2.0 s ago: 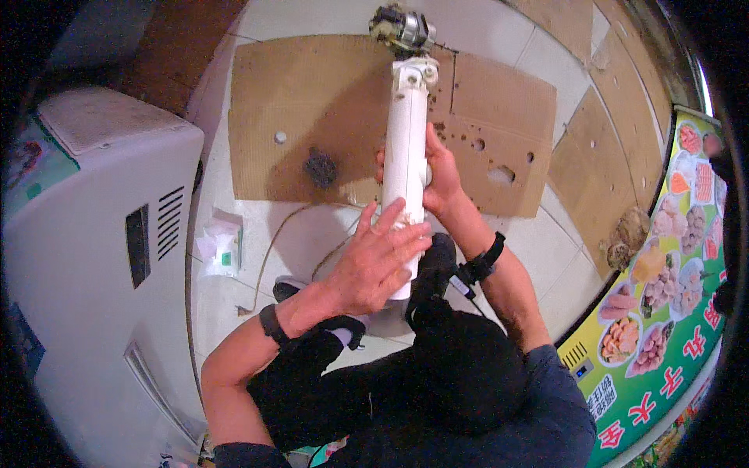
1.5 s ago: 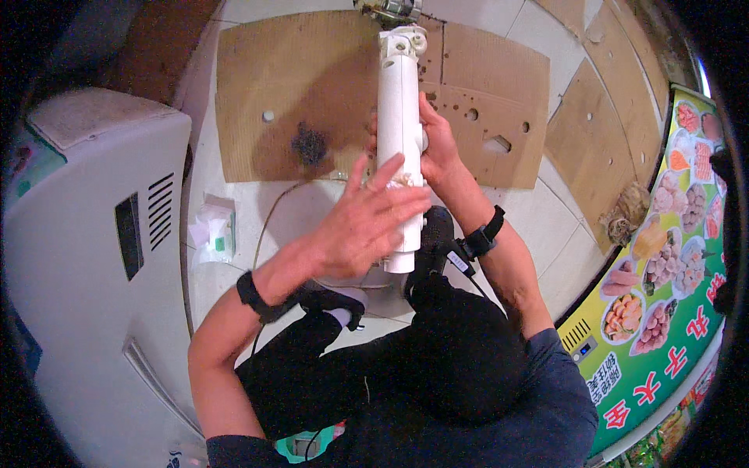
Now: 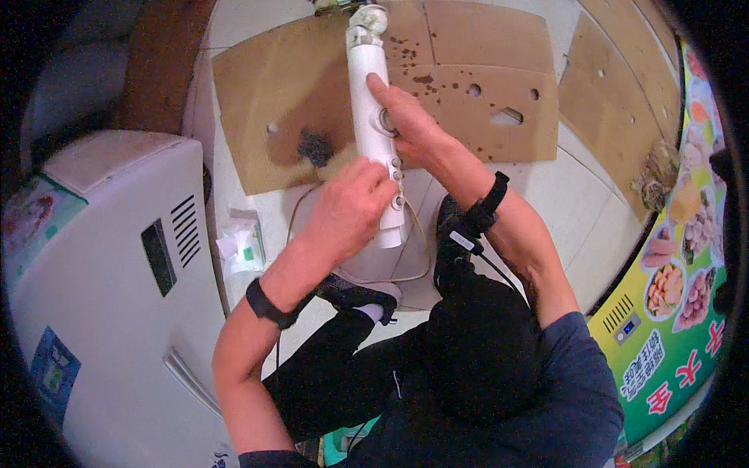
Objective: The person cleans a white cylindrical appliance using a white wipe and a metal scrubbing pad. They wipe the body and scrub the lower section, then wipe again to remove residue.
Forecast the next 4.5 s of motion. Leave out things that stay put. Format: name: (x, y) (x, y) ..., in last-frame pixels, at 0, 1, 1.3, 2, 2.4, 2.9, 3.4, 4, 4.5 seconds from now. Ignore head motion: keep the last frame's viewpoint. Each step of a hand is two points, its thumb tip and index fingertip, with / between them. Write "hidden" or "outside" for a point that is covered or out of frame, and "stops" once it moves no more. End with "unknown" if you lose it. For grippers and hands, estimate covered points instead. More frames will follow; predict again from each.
white cylindrical fan column with motor and cord: (373, 119) (386, 118) (393, 101) (425, 105) (419, 105) (426, 111) (422, 118) (430, 132) (449, 113)
small soiled crumpled wipe: (344, 163) hidden hidden (398, 35) (404, 110) (385, 89) (421, 104) (457, 122) (356, 230)
left hand: (381, 193)/(388, 185) (394, 212)/(395, 201) (416, 174)/(413, 166) (395, 44)/(388, 21) (394, 109)/(407, 96) (367, 91)/(365, 62) (429, 141)/(438, 109) (466, 136)/(475, 112) (276, 138)/(278, 126)
right hand: (371, 73)/(360, 95) (392, 118)/(365, 133) (410, 104)/(374, 117) (444, 117)/(412, 140) (422, 104)/(430, 107) (410, 84)/(392, 85) (443, 66)/(392, 73) (446, 60)/(406, 71) (455, 46)/(411, 66)

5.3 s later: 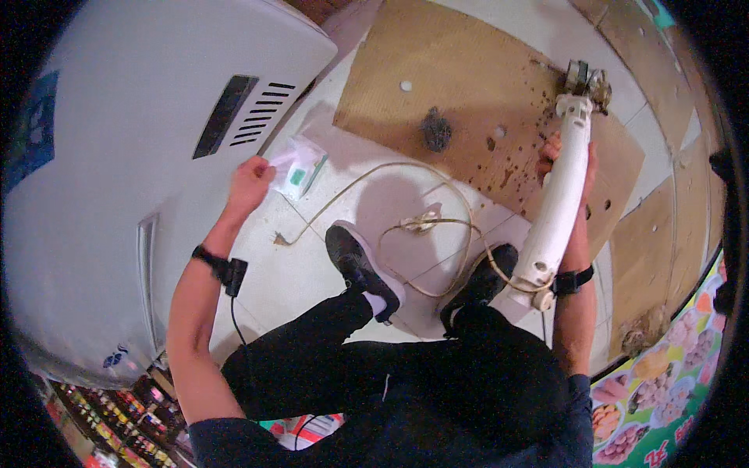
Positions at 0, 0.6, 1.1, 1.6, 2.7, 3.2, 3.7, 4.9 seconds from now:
white cylindrical fan column with motor and cord: (566, 185) (567, 188) (569, 192) (567, 193) (553, 190) (552, 199) (548, 188) (531, 177)
clean white wipe: (282, 160) (208, 175) (429, 216) (428, 237) (548, 266) (579, 187) (572, 120) (528, 166)
left hand: (269, 171)/(263, 169) (200, 173)/(201, 160) (416, 225)/(414, 224) (416, 237)/(424, 222) (543, 244)/(572, 233) (563, 197)/(586, 180) (551, 131)/(565, 118) (501, 166)/(525, 164)
right hand: (595, 145)/(558, 132) (592, 144)/(561, 141) (592, 147)/(557, 142) (591, 148)/(553, 140) (587, 151)/(553, 136) (586, 156)/(552, 140) (576, 159)/(552, 138) (576, 127)/(539, 115)

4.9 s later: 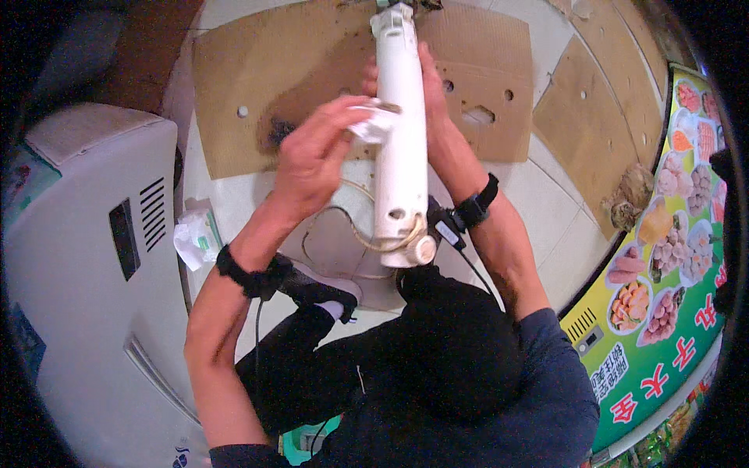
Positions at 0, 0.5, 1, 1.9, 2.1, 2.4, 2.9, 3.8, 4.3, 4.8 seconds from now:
white cylindrical fan column with motor and cord: (403, 123) (382, 122) (342, 131) (342, 130) (336, 134) (341, 130) (340, 131) (372, 123) (356, 125) (359, 126)
clean white wipe: (373, 122) (330, 156) (336, 239) (328, 254) (330, 245) (323, 220) (294, 225) (343, 169) (360, 228) (364, 238)
left hand: (345, 140)/(367, 123) (324, 175)/(337, 149) (326, 248)/(337, 227) (318, 254)/(324, 235) (316, 254)/(322, 237) (309, 219)/(311, 199) (290, 222)/(295, 204) (325, 178)/(334, 161) (345, 230)/(361, 212) (333, 246)/(349, 231)
right hand: (424, 43)/(375, 57) (394, 40)/(364, 63) (346, 49)/(330, 73) (342, 51)/(331, 70) (339, 51)/(331, 70) (338, 54)/(331, 74) (330, 50)/(325, 73) (350, 52)/(347, 68) (341, 52)/(338, 71) (340, 54)/(339, 72)

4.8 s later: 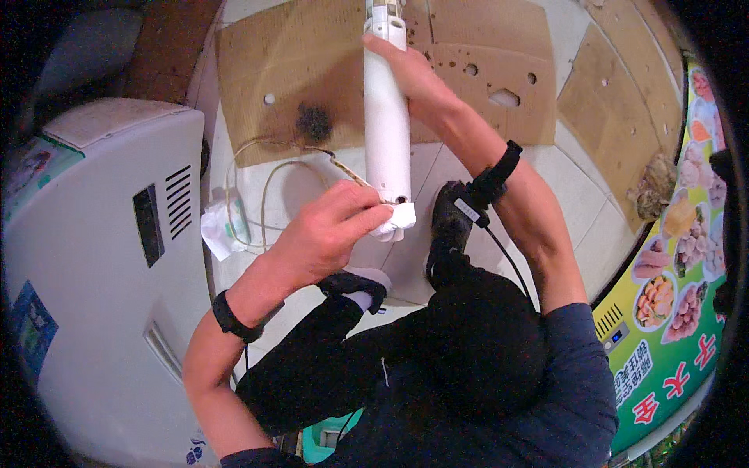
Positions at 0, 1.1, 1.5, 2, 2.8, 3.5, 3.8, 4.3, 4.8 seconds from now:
white cylindrical fan column with motor and cord: (387, 111) (386, 111) (393, 107) (374, 103) (328, 115) (327, 100) (329, 106) (343, 109) (338, 110)
clean white wipe: (396, 218) (392, 225) (405, 220) (343, 235) (345, 234) (316, 224) (313, 223) (323, 264) (311, 201)
left hand: (364, 226)/(381, 210) (358, 236)/(377, 220) (360, 232)/(388, 214) (338, 223)/(345, 202) (328, 254)/(329, 224) (317, 253)/(325, 220) (305, 265)/(314, 238) (312, 273)/(321, 247) (319, 208)/(320, 182)
right hand: (365, 41)/(365, 59) (364, 51)/(368, 67) (369, 45)/(371, 61) (343, 50)/(346, 60) (303, 71)/(311, 66) (308, 62)/(309, 70) (316, 53)/(314, 64) (322, 56)/(318, 67) (319, 62)/(315, 68)

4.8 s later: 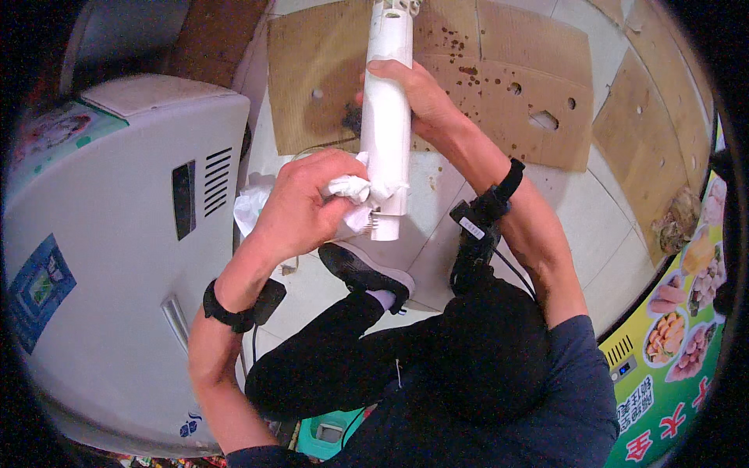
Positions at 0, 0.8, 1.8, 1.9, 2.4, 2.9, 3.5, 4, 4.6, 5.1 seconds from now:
white cylindrical fan column with motor and cord: (387, 111) (402, 118) (436, 111) (447, 102) (437, 106) (461, 94) (504, 67) (495, 63) (464, 71) (479, 101)
clean white wipe: (355, 194) (379, 200) (363, 197) (333, 178) (380, 217) (443, 179) (421, 194) (441, 152) (455, 245) (468, 125)
left hand: (361, 202)/(365, 177) (376, 205)/(376, 191) (385, 197)/(377, 191) (357, 171)/(347, 164) (412, 227)/(387, 201) (438, 228)/(442, 178) (422, 205)/(435, 162) (446, 171)/(484, 146) (403, 230)/(449, 217) (470, 143)/(478, 125)
right hand: (373, 62)/(367, 68) (380, 67)/(374, 74) (446, 54)/(417, 45) (455, 48)/(422, 41) (444, 45)/(421, 41) (472, 38)/(438, 33) (519, 14)/(472, 12) (508, 14)/(467, 13) (483, 19)/(444, 25) (490, 61)/(457, 56)

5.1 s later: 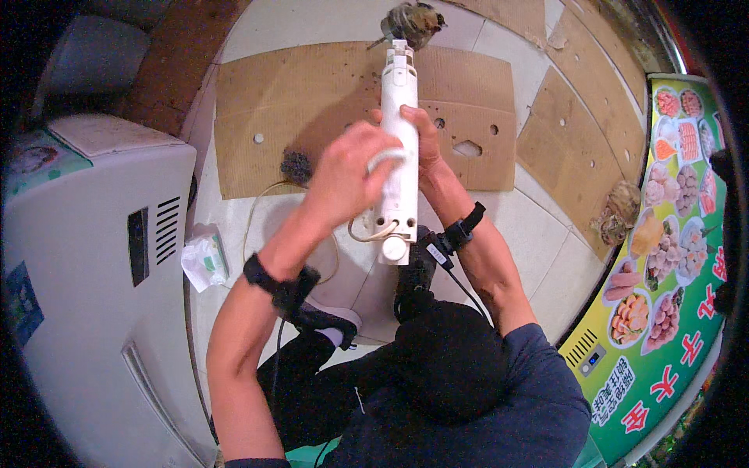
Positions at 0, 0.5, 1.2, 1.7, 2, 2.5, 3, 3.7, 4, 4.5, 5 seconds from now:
white cylindrical fan column with motor and cord: (400, 140) (403, 139) (348, 160) (350, 165) (339, 161) (327, 157) (327, 157) (327, 157) (327, 157) (334, 163) (330, 158)
clean white wipe: (389, 164) (402, 213) (319, 151) (311, 128) (307, 115) (337, 107) (284, 103) (347, 138) (359, 149) (327, 207) (323, 221)
left hand: (391, 180)/(398, 162) (391, 191)/(405, 179) (322, 155)/(323, 142) (338, 136)/(346, 125) (309, 122)/(316, 113) (336, 110)/(335, 101) (302, 103)/(304, 96) (341, 147)/(344, 121) (363, 153)/(357, 125) (343, 203)/(322, 195) (334, 190)/(326, 178)
right hand: (410, 103)/(381, 101) (410, 105)/(380, 111) (346, 127)/(342, 134) (353, 133)/(332, 147) (352, 144)/(338, 156) (375, 100)/(322, 107) (390, 92)/(328, 99) (335, 195)/(315, 150) (372, 125)/(356, 115) (353, 174)/(351, 175) (362, 181)/(326, 188)

